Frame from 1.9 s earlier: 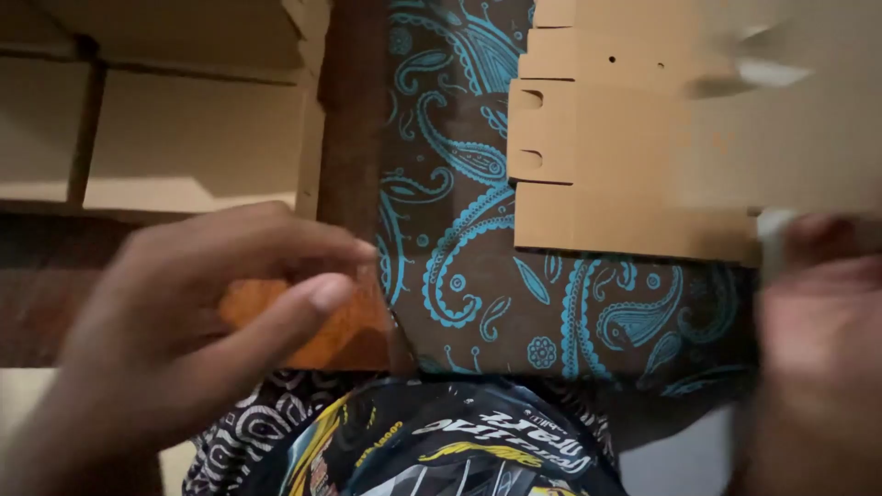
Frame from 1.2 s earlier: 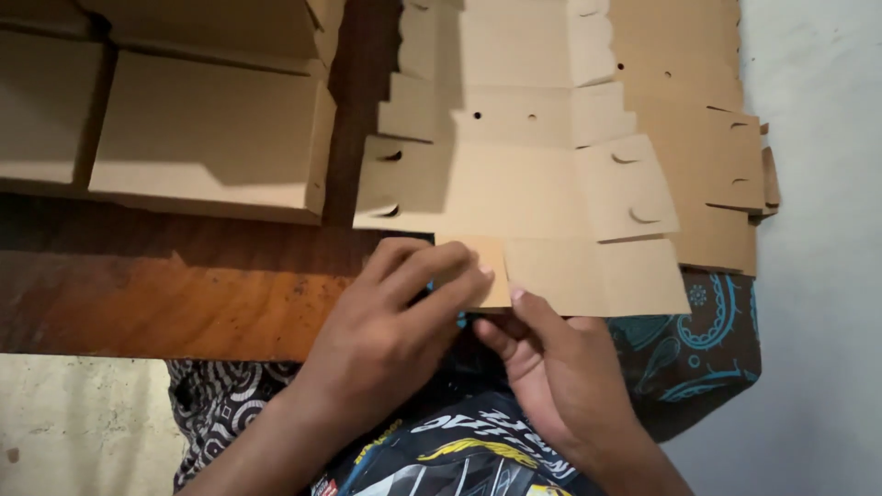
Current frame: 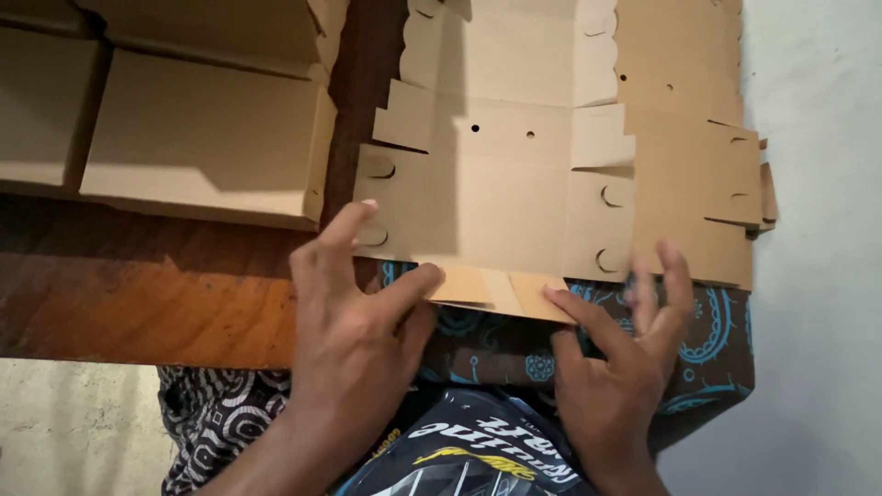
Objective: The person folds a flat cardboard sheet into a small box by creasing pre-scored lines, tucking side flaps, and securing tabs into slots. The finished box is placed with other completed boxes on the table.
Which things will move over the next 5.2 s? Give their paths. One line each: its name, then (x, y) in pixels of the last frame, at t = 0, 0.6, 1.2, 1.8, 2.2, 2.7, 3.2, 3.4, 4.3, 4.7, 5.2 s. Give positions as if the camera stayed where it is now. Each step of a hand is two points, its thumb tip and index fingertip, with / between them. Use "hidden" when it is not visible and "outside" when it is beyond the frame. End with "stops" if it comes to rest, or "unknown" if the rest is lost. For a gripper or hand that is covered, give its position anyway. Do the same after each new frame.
die-cut brown cardboard box sheet: (503, 152) (503, 148) (505, 150) (511, 148) (510, 147) (507, 147) (508, 141) (509, 142) (516, 148) (505, 150) (523, 151)
left hand: (427, 299)/(438, 285) (439, 305)/(451, 295) (439, 320)/(473, 291) (454, 283)/(465, 271) (442, 241)/(449, 199) (454, 256)/(473, 236) (451, 254)/(457, 252) (464, 259)/(451, 248) (407, 265)/(465, 236) (437, 256)/(434, 180) (450, 264)/(472, 144)
right hand: (571, 317)/(552, 294) (570, 314)/(567, 284) (558, 332)/(531, 282) (550, 311)/(561, 259) (544, 262)/(552, 223) (506, 257)/(510, 242) (475, 269)/(518, 246) (483, 269)/(513, 243) (562, 292)/(555, 255) (574, 248)/(640, 203) (512, 281)/(578, 155)

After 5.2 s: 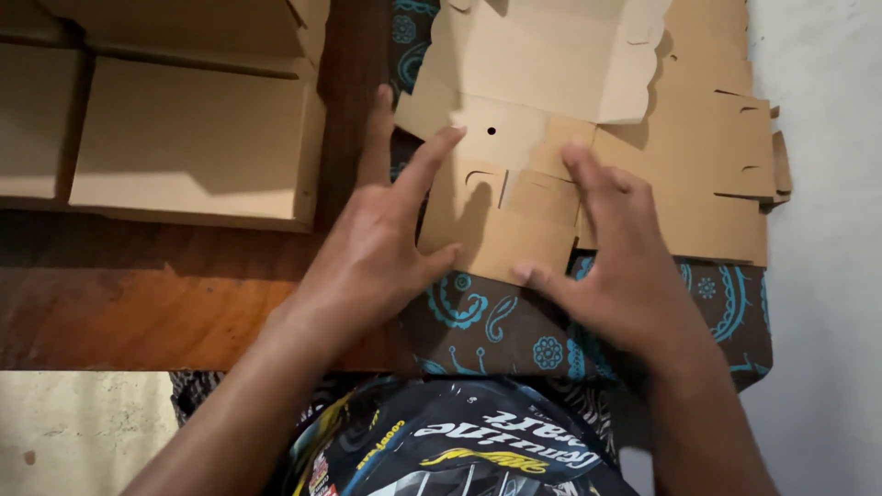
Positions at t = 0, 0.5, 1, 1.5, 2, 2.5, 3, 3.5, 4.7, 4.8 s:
die-cut brown cardboard box sheet: (520, 138) (528, 137) (526, 133) (534, 146) (539, 133) (530, 135) stops
left hand: (451, 258)/(466, 134) (455, 252)/(491, 190) (441, 246)/(487, 197) (460, 250)/(487, 217) (469, 173)/(453, 175) (466, 171)/(449, 167) (471, 179)/(454, 144) (457, 204)/(483, 182) (423, 228)/(487, 167) (410, 228)/(488, 165)
right hand: (516, 272)/(578, 138) (518, 292)/(532, 192) (587, 259)/(553, 225) (577, 259)/(574, 244) (580, 185)/(598, 202) (567, 180)/(590, 159) (558, 190)/(599, 154) (545, 196)/(565, 169) (580, 245)/(561, 216) (585, 243)/(559, 222)

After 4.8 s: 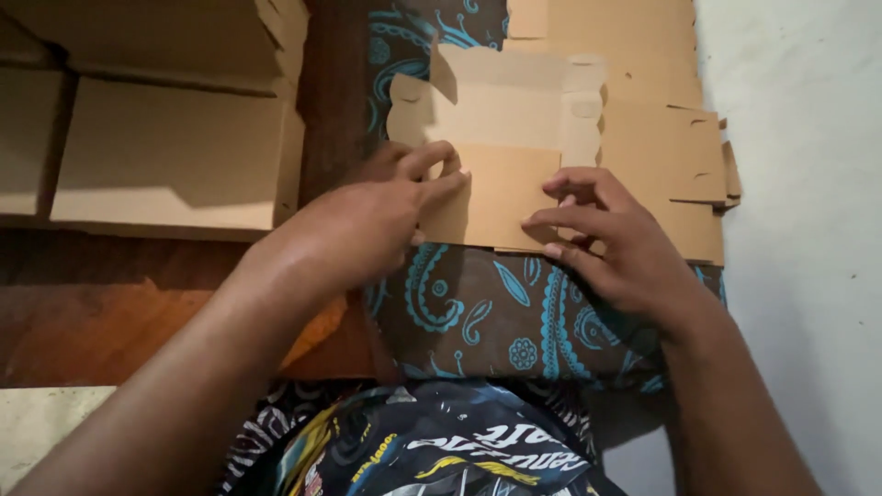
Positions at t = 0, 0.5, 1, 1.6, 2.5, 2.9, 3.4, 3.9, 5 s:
die-cut brown cardboard box sheet: (495, 149) (501, 144) (522, 202) (495, 189) (494, 186) (492, 183) (493, 183) (498, 172) (510, 178)
left hand: (388, 237)/(461, 176) (371, 202)/(478, 101) (451, 309)/(477, 295) (463, 308)/(460, 294) (532, 294)/(531, 223) (530, 292)/(527, 221) (531, 293)/(527, 223) (499, 312)/(500, 268) (468, 300)/(435, 210)
right hand: (552, 248)/(528, 228) (558, 250)/(579, 156) (587, 301)/(559, 287) (564, 224)/(571, 202) (571, 246)/(555, 205) (568, 224)/(546, 181) (585, 276)/(559, 230) (456, 227)/(431, 210) (462, 245)/(442, 216)

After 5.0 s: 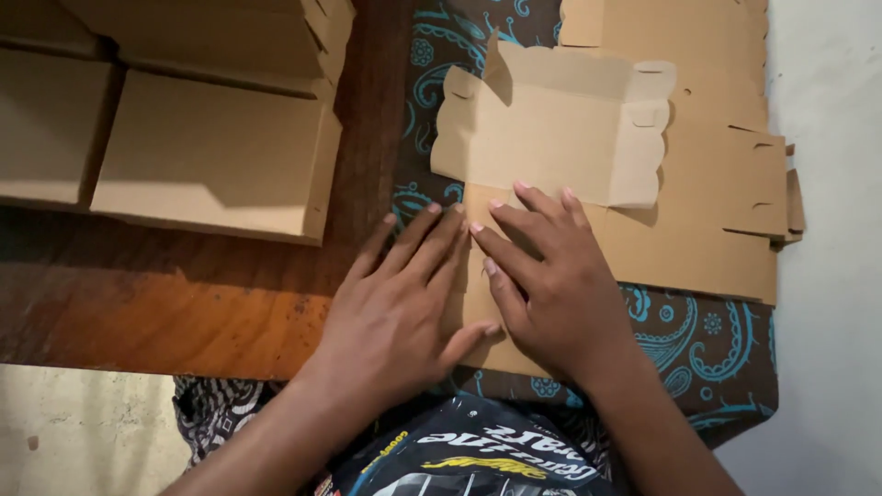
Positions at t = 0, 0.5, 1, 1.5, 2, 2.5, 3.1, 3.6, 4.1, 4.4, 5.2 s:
die-cut brown cardboard box sheet: (549, 196) (547, 198) (542, 199) (541, 212) (546, 219) (551, 229) (555, 231) (556, 210) (555, 203) (558, 200) (547, 193)
left hand: (493, 321)/(465, 224) (509, 280)/(470, 187) (479, 325)/(455, 250) (486, 295)/(460, 238) (486, 375)/(487, 287) (466, 374)/(481, 310) (431, 328)/(495, 309) (497, 271)/(486, 242) (493, 244)/(474, 227) (493, 231)/(480, 199) (559, 270)/(570, 213)
right hand: (491, 263)/(472, 231) (514, 271)/(480, 230) (507, 255)/(480, 233) (632, 259)/(658, 242) (557, 389)/(551, 326) (567, 385)/(548, 333) (587, 354)/(582, 331) (610, 286)/(616, 276) (604, 271)/(625, 252) (597, 255)/(626, 228) (582, 279)/(598, 241)

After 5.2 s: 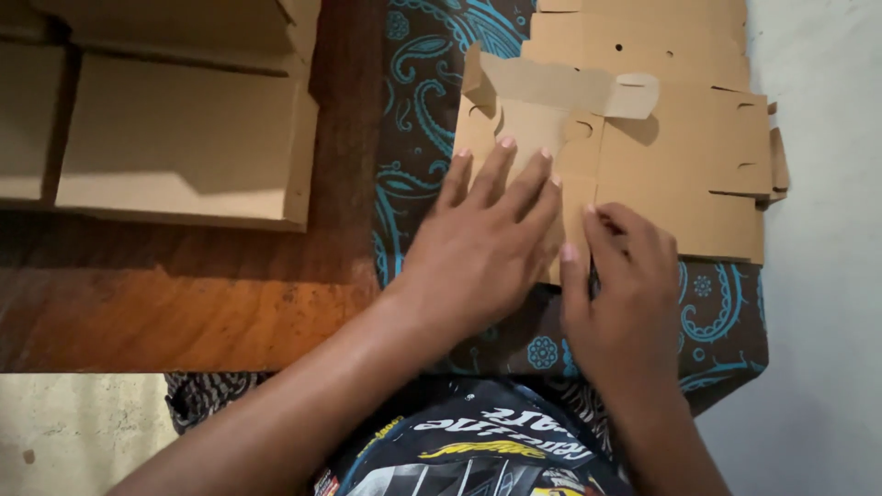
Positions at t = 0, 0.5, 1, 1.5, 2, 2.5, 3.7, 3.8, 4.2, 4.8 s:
die-cut brown cardboard box sheet: (532, 163) (531, 161) (527, 158) (522, 160) (521, 160) (508, 174) (516, 176) (516, 177) (514, 178) (509, 177)
left hand: (548, 240)/(556, 182) (556, 240)/(567, 177) (548, 245)/(563, 176) (549, 243)/(562, 174) (543, 237)/(544, 179) (482, 261)/(436, 172) (492, 219)/(447, 134) (494, 206)/(446, 127) (498, 188)/(443, 113) (488, 230)/(443, 160)
right hand: (572, 247)/(585, 209) (578, 259)/(588, 201) (587, 196)/(578, 151) (577, 193)/(576, 150) (558, 205)/(547, 148) (544, 227)/(526, 163) (538, 230)/(521, 166) stops

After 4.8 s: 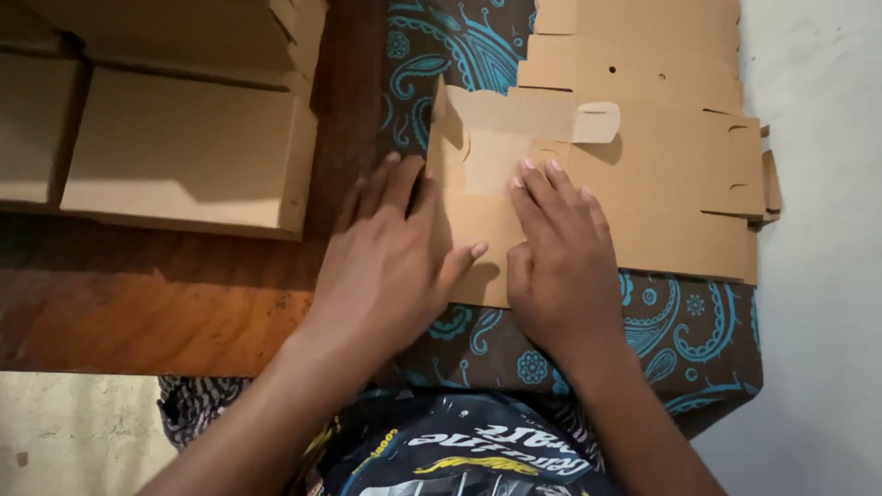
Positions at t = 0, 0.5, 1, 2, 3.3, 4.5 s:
left hand: (477, 247)/(435, 177) (459, 260)/(426, 189) (459, 267)/(426, 194) (462, 252)/(424, 197) (430, 208)/(428, 196) (541, 162)/(550, 93)
right hand: (526, 244)/(511, 183) (526, 243)/(511, 185) (530, 249)/(515, 189) (531, 241)/(511, 184) (526, 200)/(509, 182) (554, 137)/(550, 95)

